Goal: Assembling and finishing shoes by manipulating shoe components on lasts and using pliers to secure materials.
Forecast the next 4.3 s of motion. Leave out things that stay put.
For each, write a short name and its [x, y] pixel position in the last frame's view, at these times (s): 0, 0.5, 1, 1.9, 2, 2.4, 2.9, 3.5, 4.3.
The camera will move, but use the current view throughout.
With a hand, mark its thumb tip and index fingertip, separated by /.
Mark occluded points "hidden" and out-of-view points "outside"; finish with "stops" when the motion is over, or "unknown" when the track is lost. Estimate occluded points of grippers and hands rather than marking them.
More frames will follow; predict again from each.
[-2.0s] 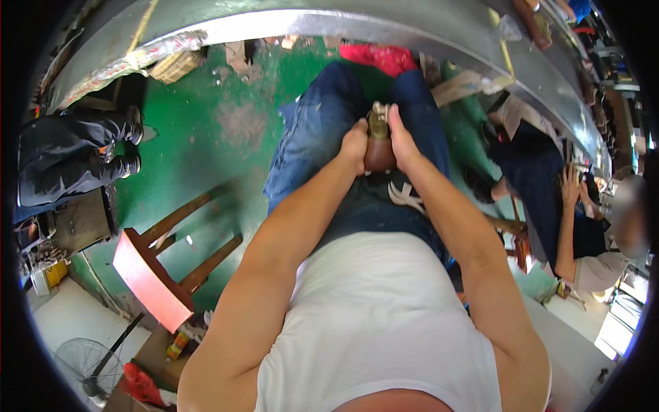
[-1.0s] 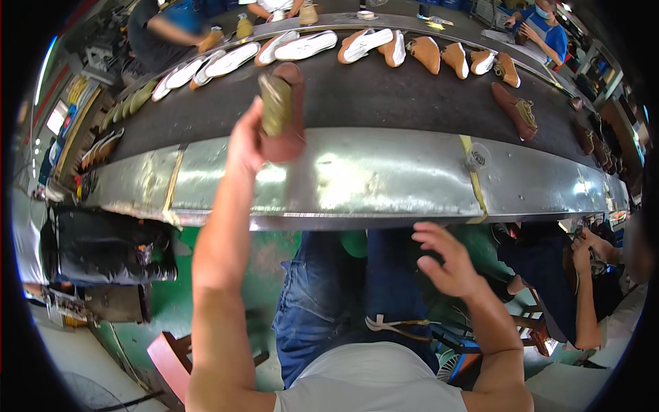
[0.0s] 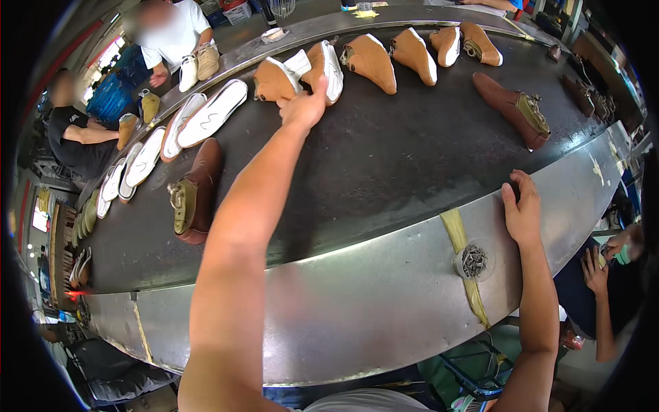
tan shoe with white insole: [322, 71] [268, 226] [244, 400] outside outside outside outside [371, 405] [370, 386]
tan shoe with white insole: [278, 80] [222, 188] [171, 359] [191, 374] stops
metal lasting pliers: [401, 398] [401, 398] [397, 403] [394, 356] [392, 358] [395, 367] [382, 358] [421, 384] [394, 389]
left hand: [323, 80]/[304, 95] [233, 225]/[227, 228] [247, 372]/[210, 343] outside/[341, 411] outside/[346, 411] outside [339, 393]/[348, 391] [357, 365]/[358, 368] [338, 344]/[338, 341]
right hand: [507, 184]/[514, 175] [494, 176]/[503, 167] outside/[404, 403] [380, 400]/[379, 385] [378, 403]/[377, 385] outside/[380, 397] [369, 408]/[368, 389] outside/[411, 410] outside

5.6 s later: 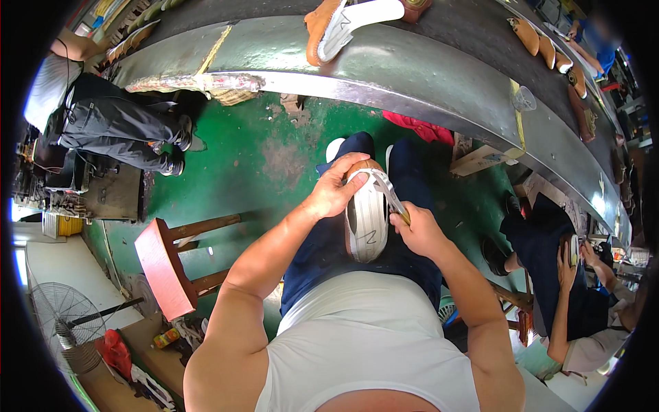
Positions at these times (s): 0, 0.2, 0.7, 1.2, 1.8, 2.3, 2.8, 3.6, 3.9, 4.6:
tan shoe with white insole: [367, 211] [365, 209] [364, 207] [370, 206] [391, 214] [396, 221] [390, 209] [395, 209] [398, 212] [408, 196]
metal lasting pliers: [392, 197] [390, 200] [400, 172] [398, 188] [433, 214] [401, 239] [392, 241] [423, 221] [412, 200] [437, 236]
left hand: [365, 177]/[367, 158] [362, 176]/[364, 160] [361, 173]/[362, 155] [355, 203]/[348, 179] [373, 232]/[387, 202] [376, 233]/[385, 209] [362, 203]/[366, 201] [383, 222]/[392, 197] [393, 230]/[400, 204] [382, 214]/[385, 175]
right hand: [391, 218]/[393, 212] [390, 217]/[396, 208] [394, 196]/[392, 199] [386, 209]/[394, 205] [427, 231]/[426, 227] [417, 251]/[422, 240] [404, 262]/[404, 253] [428, 239]/[431, 236] [412, 210]/[423, 213] [425, 255]/[426, 246]

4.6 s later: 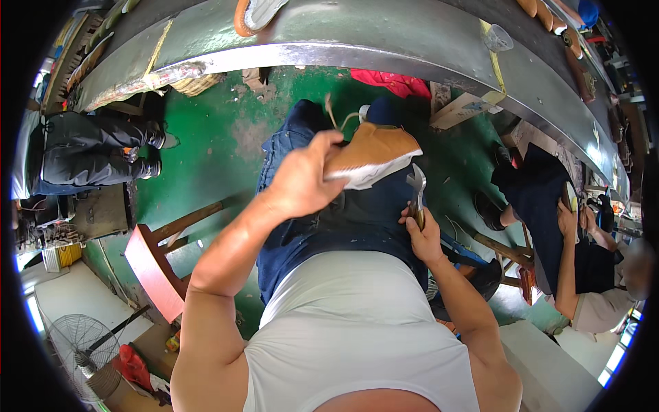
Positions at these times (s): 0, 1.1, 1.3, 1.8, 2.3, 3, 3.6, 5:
tan shoe with white insole: [371, 157] [364, 180] [359, 178] [361, 178] [362, 181] [359, 180] [368, 176] [397, 29]
metal lasting pliers: [417, 197] [384, 174] [377, 179] [401, 189] [393, 158] [369, 202] [375, 234] [406, 182]
left hand: [345, 180]/[341, 136] [343, 152]/[356, 152] [347, 152]/[367, 158] [364, 153]/[366, 149] [374, 165]/[373, 159] [368, 163]/[368, 159] [368, 187]/[359, 159] [369, 13]/[412, 27]
right hand: [406, 219]/[407, 209] [396, 195]/[405, 193] [380, 198]/[387, 197] [407, 202]/[398, 208] [394, 175]/[400, 186] [387, 216]/[388, 208] [401, 246]/[400, 238] [404, 196]/[410, 205]

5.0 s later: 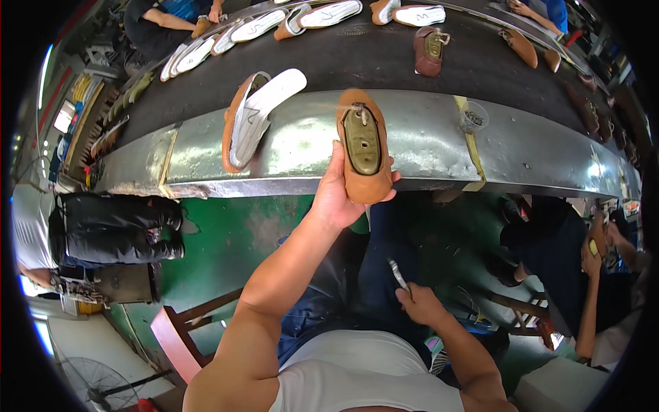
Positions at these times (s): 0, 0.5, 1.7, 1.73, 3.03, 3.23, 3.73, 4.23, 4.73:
tan shoe with white insole: [364, 145] [359, 147] [396, 44] [398, 43] [416, 70] stops
tan shoe with white insole: [248, 121] [248, 121] [261, 134] [259, 134] [350, 280] [350, 275] [352, 277] [350, 269] [360, 268]
metal lasting pliers: [399, 278] [388, 307] stops
left hand: [331, 142]/[377, 141] [334, 145]/[377, 146] [278, 105]/[246, 76] [278, 104]/[247, 76] [334, 293]/[329, 261] [337, 295]/[330, 260] [338, 295]/[333, 262] [360, 288]/[365, 246] [376, 266]/[386, 219]
right hand: [397, 292]/[405, 297] [388, 278]/[406, 241] [397, 46]/[412, 43] [398, 53]/[414, 46] [357, 257]/[355, 254] [362, 239]/[362, 238] [354, 264]/[365, 258] [417, 215]/[401, 223] [376, 274]/[397, 231]

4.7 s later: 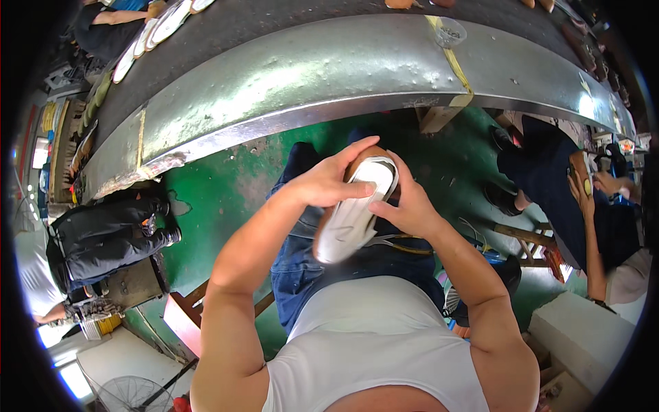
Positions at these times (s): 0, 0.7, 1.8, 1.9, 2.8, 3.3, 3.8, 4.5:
tan shoe with white insole: [356, 204] [304, 226] [311, 226] [310, 224] [322, 224] [336, 218] [360, 212] [359, 212]
metal lasting pliers: [396, 242] [402, 238] [334, 201] [334, 201] [339, 184] [368, 200] [404, 192] [369, 236]
left hand: [372, 193]/[376, 143] [285, 195]/[278, 171] [295, 197]/[293, 178] [295, 198]/[292, 178] [307, 196]/[303, 175] [320, 238]/[315, 209] [356, 242]/[344, 201] [361, 247]/[345, 205]
right hand: [374, 203]/[389, 155] [416, 264]/[408, 232] [339, 223]/[344, 221] [338, 221]/[342, 213] [339, 214]/[347, 212] [355, 229]/[366, 217] [401, 217]/[404, 206] [385, 246]/[388, 239]

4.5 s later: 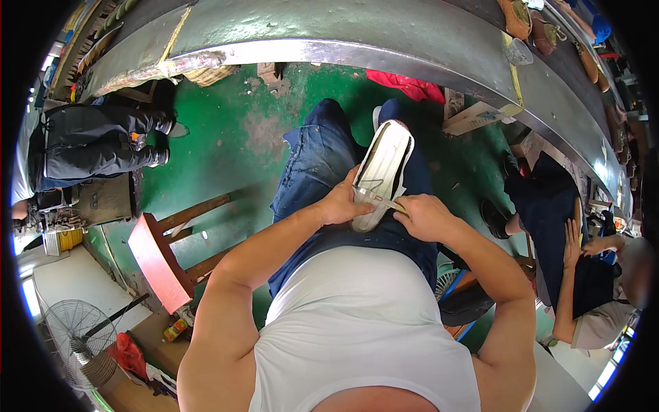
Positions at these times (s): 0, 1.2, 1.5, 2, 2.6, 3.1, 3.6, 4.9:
metal lasting pliers: [384, 202] [417, 162] [405, 151] [401, 184] [436, 185] [405, 181] [396, 173] [417, 175]
left hand: [374, 210]/[368, 165] [376, 175]/[380, 147] [379, 182]/[389, 153] [369, 197]/[360, 154] [409, 125]/[400, 116] [373, 163]/[365, 168] [366, 145]/[381, 153] [392, 157]/[386, 150]
right hand: [401, 215]/[404, 210] [417, 183]/[422, 186] [407, 164]/[413, 164] [402, 198]/[408, 199] [427, 203]/[424, 199] [415, 209]/[420, 209] [404, 191]/[412, 193] [422, 195]/[425, 197]

